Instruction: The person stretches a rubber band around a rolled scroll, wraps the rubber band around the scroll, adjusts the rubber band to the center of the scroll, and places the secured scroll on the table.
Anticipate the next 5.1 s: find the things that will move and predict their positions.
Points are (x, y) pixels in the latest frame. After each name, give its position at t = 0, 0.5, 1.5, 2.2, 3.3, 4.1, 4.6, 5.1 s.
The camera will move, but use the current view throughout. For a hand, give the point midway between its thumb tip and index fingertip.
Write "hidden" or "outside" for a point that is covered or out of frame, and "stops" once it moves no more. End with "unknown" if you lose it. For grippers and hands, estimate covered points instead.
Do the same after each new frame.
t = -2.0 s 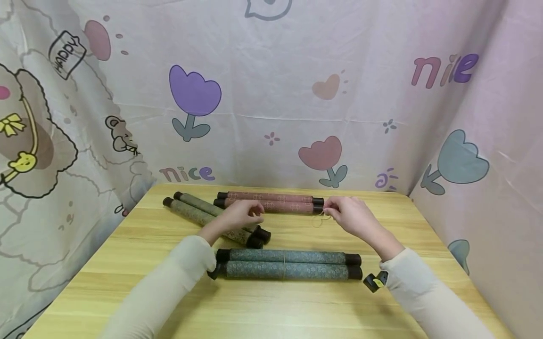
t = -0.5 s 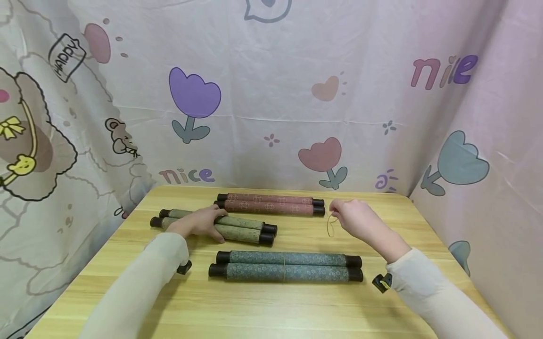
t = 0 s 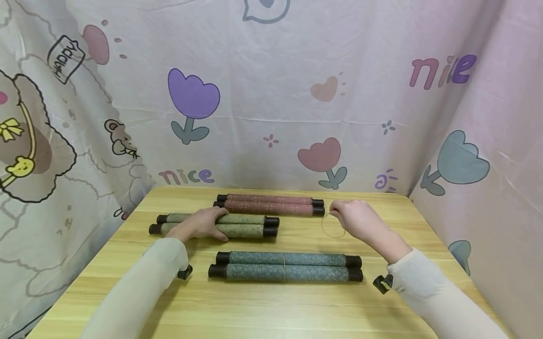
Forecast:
green patterned rolled scroll: (215, 226) (223, 220) (241, 219) (250, 227) (251, 238) (242, 223) (246, 221) (246, 219)
tan rubber band: (333, 225) (327, 229) (307, 225) (307, 225) (316, 238) (312, 219) (317, 214) (317, 203)
left hand: (223, 227) (229, 220) (246, 221) (252, 229) (260, 245) (252, 227) (253, 223) (250, 220)
right hand: (326, 214) (321, 216) (304, 214) (307, 209) (306, 198) (311, 204) (315, 198) (319, 197)

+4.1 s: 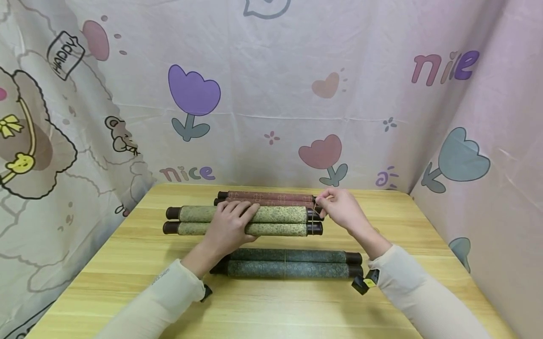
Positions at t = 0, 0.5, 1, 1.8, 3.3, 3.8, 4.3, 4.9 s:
green patterned rolled scroll: (243, 220) (246, 218) (247, 216) (253, 209) (245, 225) (248, 228) (250, 232) (250, 236)
tan rubber band: (313, 217) (318, 211) (318, 200) (314, 183) (307, 198) (312, 205) (316, 210) (316, 216)
left hand: (253, 224) (254, 220) (251, 217) (258, 209) (253, 222) (258, 226) (263, 230) (263, 234)
right hand: (312, 202) (316, 196) (320, 194) (325, 192) (332, 198) (320, 205) (315, 209) (313, 211)

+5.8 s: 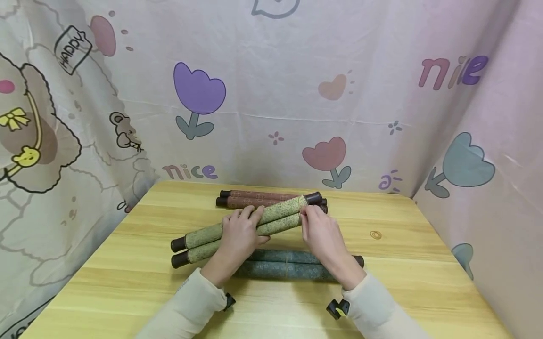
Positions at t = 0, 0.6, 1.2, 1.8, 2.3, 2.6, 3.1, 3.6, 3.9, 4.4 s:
green patterned rolled scroll: (249, 229) (249, 226) (254, 234) (256, 239) (258, 242) (258, 242) (259, 245) (262, 243) (266, 242) (278, 233)
tan rubber band: (301, 207) (306, 201) (310, 221) (312, 233) (315, 238) (315, 240) (317, 245) (318, 245) (322, 247) (332, 238)
left hand: (261, 225) (261, 221) (265, 232) (267, 240) (270, 245) (270, 246) (273, 248) (277, 247) (282, 248) (278, 236)
right hand: (296, 217) (297, 221) (322, 218) (322, 228) (315, 240) (314, 241) (311, 245) (306, 246) (307, 248) (319, 239)

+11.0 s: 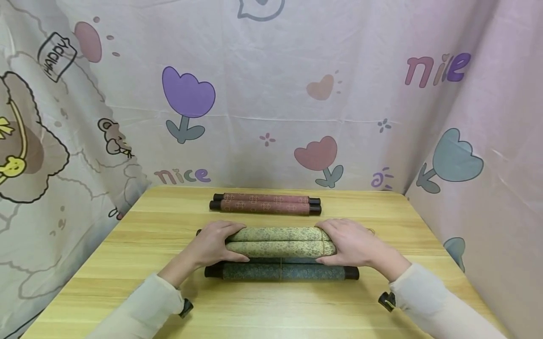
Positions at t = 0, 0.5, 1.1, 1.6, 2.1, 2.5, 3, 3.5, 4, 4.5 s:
tan rubber band: (322, 242) (318, 241) (315, 236) (319, 240) (317, 244) (311, 239) (309, 241) (311, 245) (306, 242) (306, 240)
right hand: (312, 244) (301, 243) (317, 239) (316, 242) (302, 245) (304, 242) (312, 244) (301, 246) (293, 245) (306, 243)

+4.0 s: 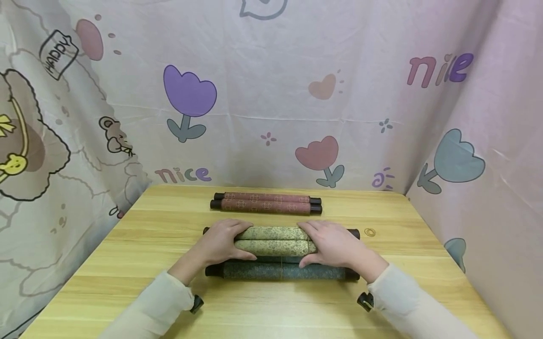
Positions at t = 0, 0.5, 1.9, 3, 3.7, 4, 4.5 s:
tan rubber band: (307, 242) (306, 240) (302, 239) (300, 244) (296, 240) stops
right hand: (294, 245) (307, 242) (297, 242) (286, 247) (297, 242) (292, 245) (280, 246)

